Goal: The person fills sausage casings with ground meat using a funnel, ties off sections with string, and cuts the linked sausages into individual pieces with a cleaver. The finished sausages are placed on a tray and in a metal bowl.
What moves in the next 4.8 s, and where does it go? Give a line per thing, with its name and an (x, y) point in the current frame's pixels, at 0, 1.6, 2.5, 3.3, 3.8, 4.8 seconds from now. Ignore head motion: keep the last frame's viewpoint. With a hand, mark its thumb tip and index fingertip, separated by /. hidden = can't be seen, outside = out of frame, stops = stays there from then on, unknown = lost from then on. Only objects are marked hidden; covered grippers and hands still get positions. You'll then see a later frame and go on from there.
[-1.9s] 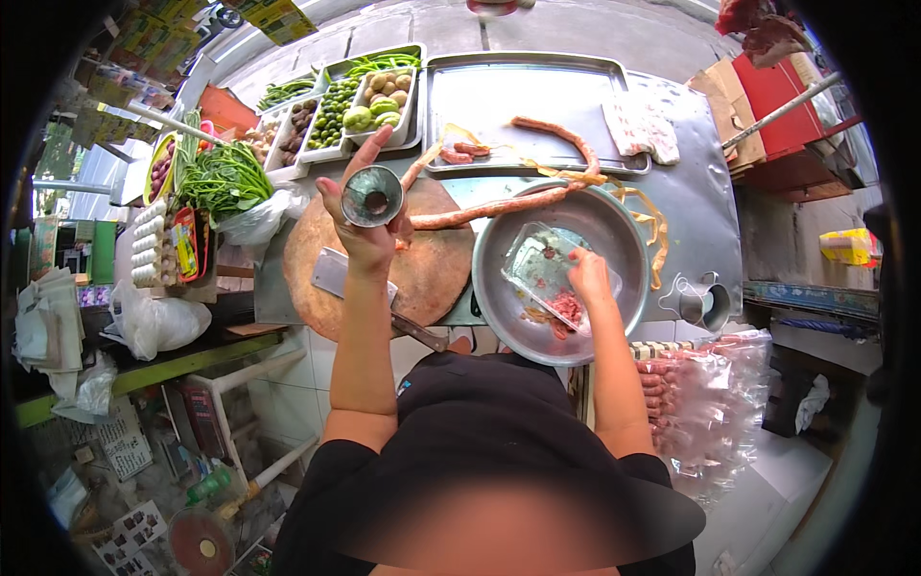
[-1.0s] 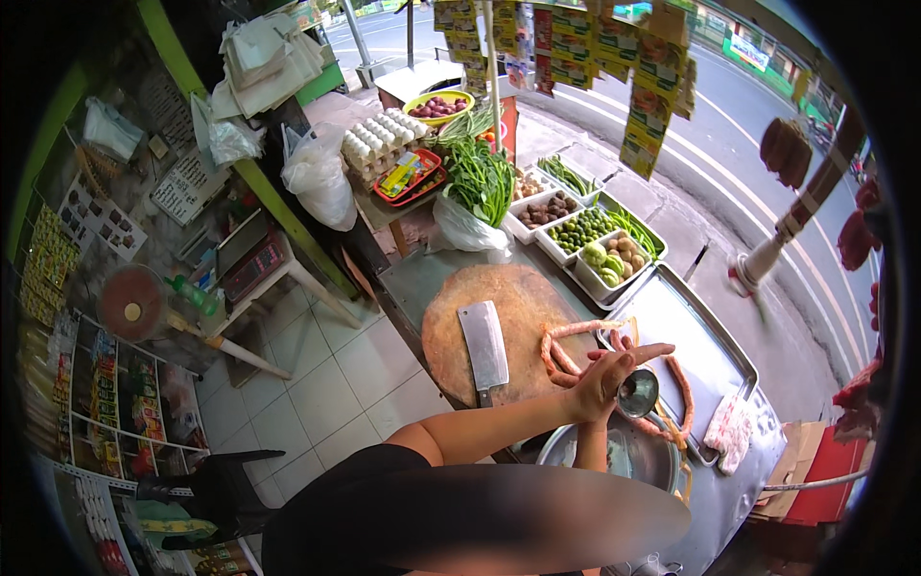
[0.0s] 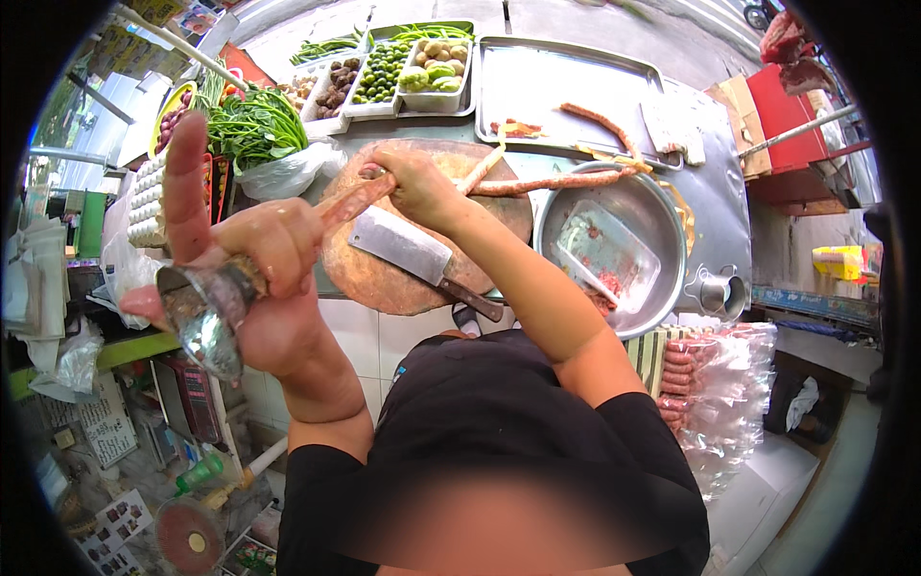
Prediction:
metal funnel: (206, 314) (140, 384) (385, 204) (566, 217) stops
long stuffed sausage casing: (367, 194) (367, 223) (465, 207) (428, 224) (426, 226) (420, 229)
left hand: (119, 351)/(199, 111) (108, 384)/(122, 247) (343, 169)/(426, 146) (555, 188)/(569, 227) (557, 192)/(565, 228) (567, 193)/(575, 229)
right hand: (372, 179)/(366, 166) (382, 214)/(374, 203) (522, 203)/(520, 191) (566, 244)/(558, 231) (575, 264)/(573, 262) (602, 291)/(603, 288)

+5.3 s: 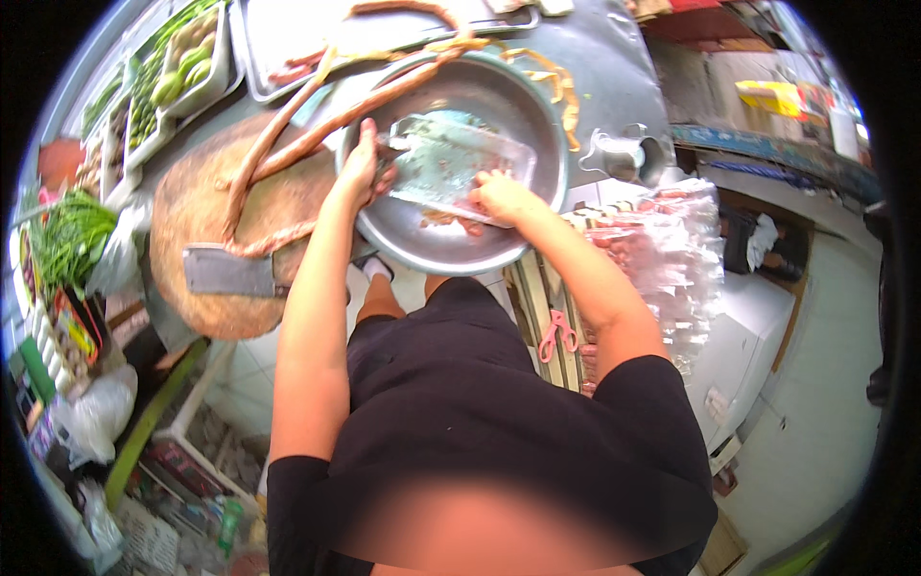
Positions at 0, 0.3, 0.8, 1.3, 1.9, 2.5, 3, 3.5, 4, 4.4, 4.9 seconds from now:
metal funnel: (390, 145) (392, 146) (371, 100) (436, 153) (438, 145) (437, 139) (427, 149) (420, 143) (450, 143) (437, 139) (440, 156)
long stuffed sausage casing: (232, 242) (232, 238) (236, 224) (235, 224) (231, 227) (230, 231) (229, 240) (230, 241) (229, 249) stops
ground meat: (482, 194) (483, 184) (485, 179) (483, 183) (461, 154) (450, 147) (437, 161) (426, 142) (457, 148) (440, 143) (443, 163)
left hand: (365, 118)/(392, 160) (367, 119)/(394, 160) (336, 70)/(360, 60) (430, 126)/(430, 138) (441, 134)/(442, 119) (424, 125)/(440, 107) (408, 124)/(435, 102) (392, 115)/(428, 97) (448, 132)/(432, 89) (416, 123)/(428, 90) (423, 129)/(454, 92)
right hand: (480, 210)/(482, 210) (479, 192)/(476, 186) (490, 167)/(484, 155) (475, 169)/(472, 160) (469, 149)/(462, 129) (469, 157)/(452, 127) (462, 145)/(461, 139) (450, 174)/(446, 146) (470, 150)/(463, 130) (461, 137)/(470, 134) (446, 164)/(443, 168)

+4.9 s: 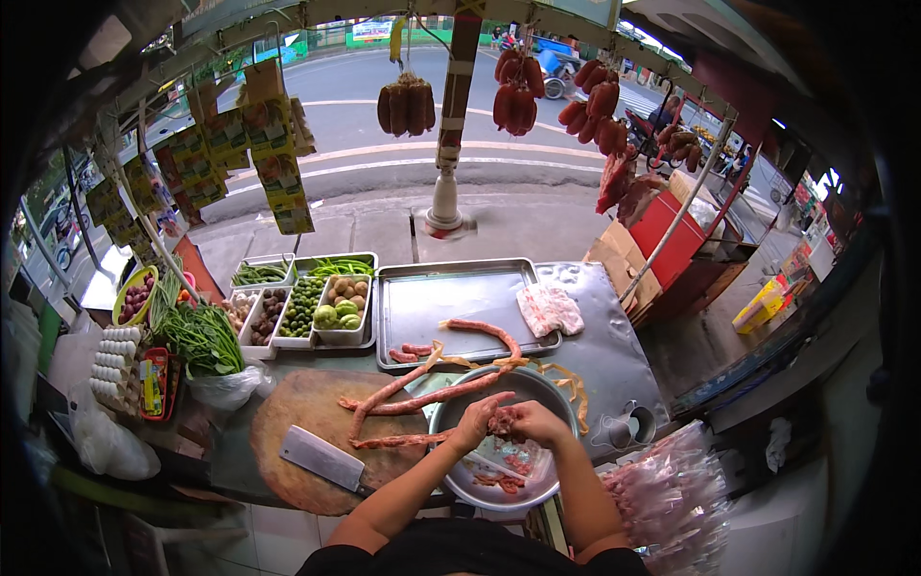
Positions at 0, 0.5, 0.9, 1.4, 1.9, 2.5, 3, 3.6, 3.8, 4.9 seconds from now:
metal funnel: (498, 422) (507, 419) (498, 416) (500, 417) (505, 420) (506, 418) (512, 422) (518, 423) (514, 422) (518, 428)
long stuffed sausage casing: (354, 438) (357, 438) (367, 437) (376, 438) (379, 439) (380, 438) (388, 437) (385, 438) (378, 437) (372, 439)
ground meat: (501, 422) (508, 419) (501, 416) (504, 417) (506, 421) (508, 417) (513, 423) (519, 421) (516, 421) (519, 430)
left hand: (492, 403)/(508, 388) (503, 404)/(516, 391) (487, 398)/(506, 390) (488, 394)/(510, 388) (499, 401)/(513, 389) (497, 400)/(514, 392) (509, 405)/(522, 389) (513, 405)/(527, 387) (506, 404)/(519, 394) (515, 407)/(528, 389)
right hand: (501, 427)/(498, 430) (502, 416)/(503, 422) (500, 428)/(502, 427) (515, 422)/(512, 424) (506, 426)/(501, 429) (500, 422)/(498, 423) (508, 430)/(506, 425) (517, 419)/(515, 421) (525, 436)/(516, 433) (512, 422)/(513, 423)

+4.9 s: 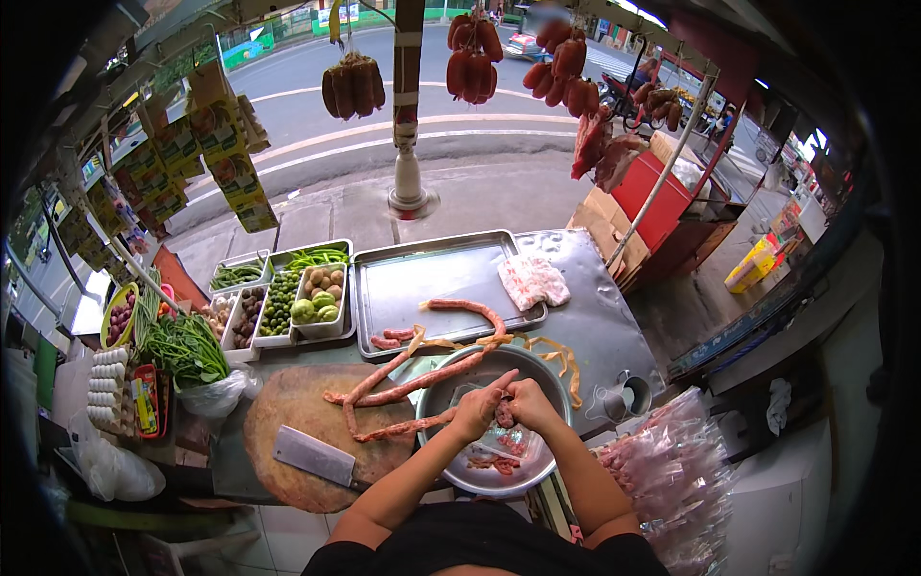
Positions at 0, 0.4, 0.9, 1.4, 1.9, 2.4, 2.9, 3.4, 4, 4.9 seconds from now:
metal funnel: (504, 412) (500, 410) (503, 411) (508, 407) (506, 400) (508, 413) (509, 408) (503, 410) (506, 405) (447, 372)
long stuffed sausage casing: (355, 435) (357, 435) (356, 436) (354, 438) (354, 436) (355, 433) (360, 431) (364, 432) (366, 432) (379, 423)
clear plastic container: (501, 439) (501, 439) (501, 439) (501, 439) (501, 439) (501, 439) (501, 439) (501, 439) (501, 439) (494, 421)
ground meat: (505, 413) (502, 410) (503, 412) hidden hidden hidden (515, 407) hidden hidden (510, 442)
left hand: (498, 391)/(512, 369) (491, 387)/(507, 373) (493, 390)/(510, 373) (507, 388)/(512, 367) (513, 388)/(513, 365) (506, 395)/(516, 374) (500, 389)/(512, 372) (494, 389)/(511, 376) (494, 384)/(505, 365) (425, 371)/(448, 350)
right hand: (499, 405)/(499, 406) (501, 410)/(505, 412) (506, 408)/(508, 412) (516, 413)/(511, 412) (500, 396)/(505, 395) (505, 410)/(509, 413) (503, 413)/(508, 414) (505, 408)/(509, 413) (503, 408)/(504, 406) (505, 424)/(506, 425)

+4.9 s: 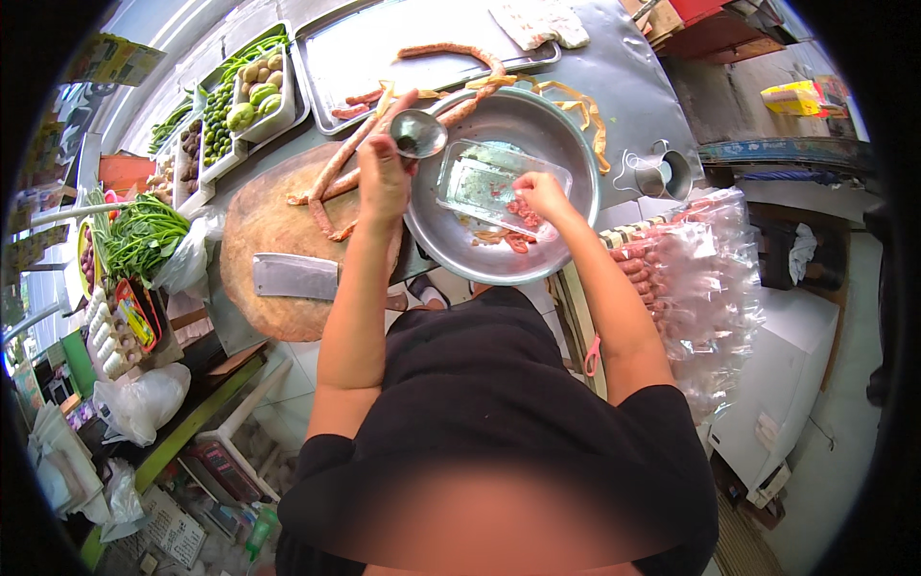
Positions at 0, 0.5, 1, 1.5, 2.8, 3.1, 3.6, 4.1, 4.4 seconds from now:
metal funnel: (416, 134) (375, 181) (446, 171) (449, 174) stops
long stuffed sausage casing: (330, 233) (316, 191) (333, 245) stops
clear plastic container: (501, 187) (501, 188) (501, 199) (502, 198) (508, 193) (505, 206) (509, 201) stops
ground meat: (524, 213) (512, 218) (501, 223) (497, 219) hidden (517, 235) (510, 233) (525, 233) (529, 224)
left hand: (372, 141)/(418, 102) (348, 146)/(382, 151) (436, 144)/(445, 179) (437, 146)/(446, 179) (446, 149)/(454, 180) (447, 149)/(452, 185) (449, 151)/(452, 184) (449, 153)/(451, 176) (447, 150)/(455, 165)
right hand: (515, 190)/(516, 192) (478, 183)/(469, 175) (503, 190)/(495, 183) (490, 207)/(487, 200) (504, 195)/(503, 190) (532, 221)/(532, 217) (513, 236)/(512, 239) (527, 239)/(525, 237) (527, 232)/(524, 231)

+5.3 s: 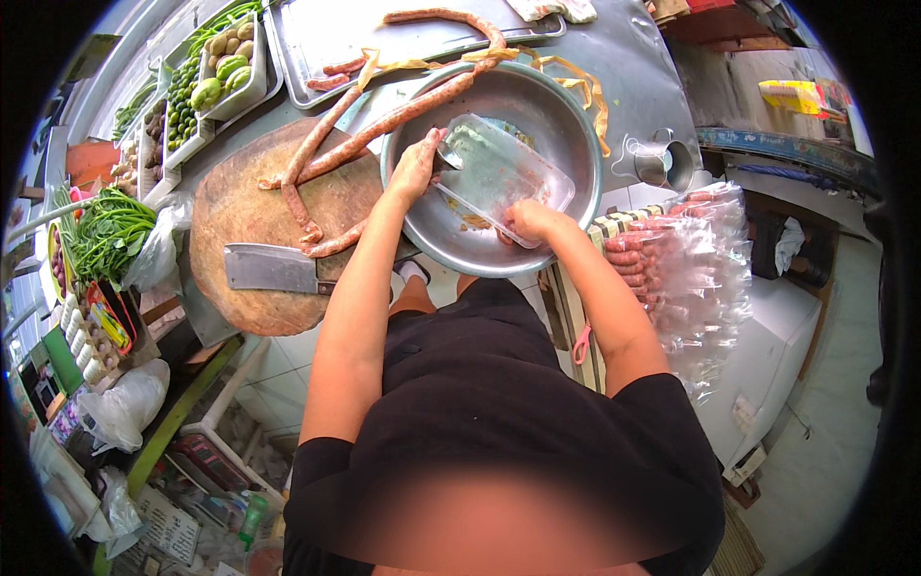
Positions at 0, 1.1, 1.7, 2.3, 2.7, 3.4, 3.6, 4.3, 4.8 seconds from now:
metal funnel: (446, 157) (451, 165) (457, 151) (432, 150) (453, 155) (493, 190) (490, 183) (521, 187) (479, 151)
long stuffed sausage casing: (312, 239) (313, 238) (314, 239) (305, 242) (295, 254) (292, 264) (290, 258) stops
ground meat: (514, 216) (510, 190) (458, 158) (455, 156) (453, 154) hidden hidden hidden hidden
left hand: (435, 127)/(448, 133) (440, 138)/(449, 125) (446, 140)/(450, 112) (406, 119)/(442, 98) (425, 136)/(459, 104) (475, 160)/(495, 113) (486, 172)/(499, 117) (519, 167)/(522, 126) (460, 121)/(483, 84)
right hand: (516, 234)/(511, 236) (523, 182)/(502, 176) (467, 171)/(450, 166) (450, 170)/(430, 151) (493, 158)/(503, 140) (491, 175)/(502, 178) (471, 179)/(475, 176) (514, 177)/(508, 182) (466, 147)/(470, 144)

